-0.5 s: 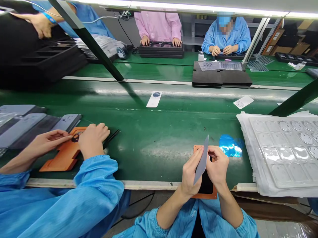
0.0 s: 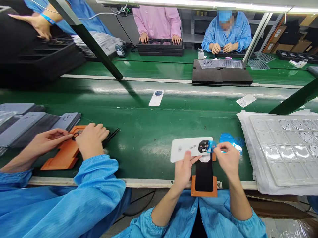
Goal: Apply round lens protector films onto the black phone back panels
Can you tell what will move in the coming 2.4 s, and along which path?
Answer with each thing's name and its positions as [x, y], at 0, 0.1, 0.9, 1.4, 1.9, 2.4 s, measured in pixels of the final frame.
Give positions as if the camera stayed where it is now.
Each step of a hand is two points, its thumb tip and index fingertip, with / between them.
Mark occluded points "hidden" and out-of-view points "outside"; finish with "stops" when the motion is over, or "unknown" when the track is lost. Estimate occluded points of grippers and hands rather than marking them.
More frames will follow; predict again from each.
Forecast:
white and grey phone back panel: [191, 149] [184, 144] [205, 171] [205, 172] [205, 176] [229, 155]
round lens protector: [205, 158] [205, 158] hidden hidden hidden [210, 155]
blue backing film: [211, 145] [225, 149] hidden hidden hidden hidden
left hand: [188, 150]/[194, 144] [182, 146]/[186, 139] [197, 168]/[207, 161] [197, 170]/[205, 161] [197, 174]/[204, 164] [202, 162]/[201, 149]
right hand: [219, 147]/[218, 148] [229, 146]/[229, 149] [215, 169]/[206, 162] [214, 169]/[206, 160] [215, 177]/[206, 163] [221, 160]/[217, 156]

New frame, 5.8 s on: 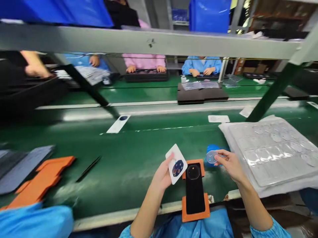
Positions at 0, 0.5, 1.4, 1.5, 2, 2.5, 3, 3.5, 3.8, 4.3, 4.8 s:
white and grey phone back panel: hidden [162, 168] [178, 165] [181, 167] [185, 170] [177, 158] [191, 184] [194, 185] [194, 188] stops
round lens protector: [213, 157] [191, 171] [189, 172] [189, 172] [189, 172] [189, 172] hidden hidden hidden hidden hidden
right hand: [214, 156]/[212, 153] [198, 178]/[190, 177] [192, 167]/[191, 165] [192, 164]/[191, 164] [194, 162]/[190, 162] [206, 156]/[206, 158] [204, 178]/[196, 171] [203, 183]/[194, 177] [203, 183]/[194, 176] [205, 187]/[195, 177] [204, 187]/[194, 180]

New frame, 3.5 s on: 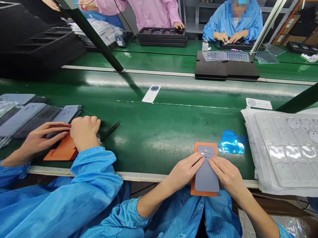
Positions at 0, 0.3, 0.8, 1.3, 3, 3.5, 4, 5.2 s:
white and grey phone back panel: [207, 169] [205, 170] [206, 170] [205, 171] [239, 100] stops
white and grey phone back panel: [152, 93] [152, 93] [152, 93] [152, 93] hidden hidden [186, 134] [174, 141]
round lens protector: hidden hidden hidden hidden hidden outside outside [204, 156]
right hand: [216, 168]/[207, 161] [215, 168]/[206, 159] [217, 172]/[207, 160] [216, 172]/[207, 163] [226, 157]/[223, 153] outside outside [209, 162]/[202, 158]

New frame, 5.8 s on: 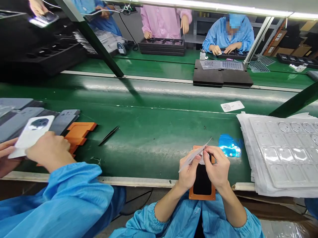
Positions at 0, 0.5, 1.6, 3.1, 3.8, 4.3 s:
white and grey phone back panel: [195, 155] [204, 151] [200, 152] [203, 174] [203, 174] [231, 157]
round lens protector: [203, 159] hidden hidden hidden hidden [216, 158]
left hand: [198, 157]/[203, 149] [202, 159]/[206, 149] [201, 155]/[204, 148] [195, 170]/[202, 163] [194, 174]/[201, 164] [210, 164]/[210, 158]
right hand: [207, 152]/[203, 151] [207, 150]/[204, 152] [209, 148]/[205, 149] [213, 171]/[205, 163] [213, 177]/[206, 164] [226, 160]/[225, 156]

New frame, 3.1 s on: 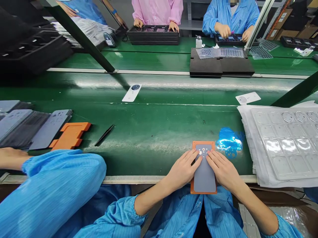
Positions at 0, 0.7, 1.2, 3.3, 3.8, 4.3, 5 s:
white and grey phone back panel: [204, 169] [204, 167] [231, 154] [239, 95] stops
white and grey phone back panel: [132, 93] [132, 93] [132, 93] hidden [178, 134] [169, 149] [172, 149]
round lens protector: hidden hidden hidden [292, 117] [231, 145] [203, 153] [202, 153]
left hand: [195, 166]/[202, 159] [194, 169]/[201, 159] [210, 160]/[210, 154] unknown
right hand: [213, 165]/[205, 158] [214, 171]/[206, 159] [227, 155]/[226, 151] [296, 109]/[299, 113] [237, 145]/[231, 142] [205, 150]/[206, 149] [205, 161]/[200, 156]

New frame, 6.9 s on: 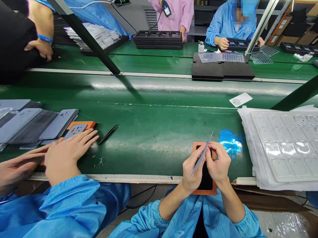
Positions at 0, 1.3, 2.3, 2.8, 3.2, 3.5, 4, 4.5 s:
white and grey phone back panel: [202, 155] [188, 139] [206, 167] [204, 169] [204, 168] [209, 171] [216, 158] [217, 154]
left hand: [205, 159]/[206, 147] [186, 141]/[188, 136] [196, 165]/[203, 159] [196, 167]/[202, 160] [194, 169]/[203, 161] [197, 164]/[197, 146] [202, 161]/[201, 159] [205, 159]/[201, 153]
right hand: [209, 149]/[206, 147] [226, 143]/[226, 144] [214, 167]/[207, 161] [214, 168]/[206, 159] [215, 172]/[206, 160] [215, 170]/[208, 162] [224, 162]/[215, 160] [216, 163]/[214, 161]

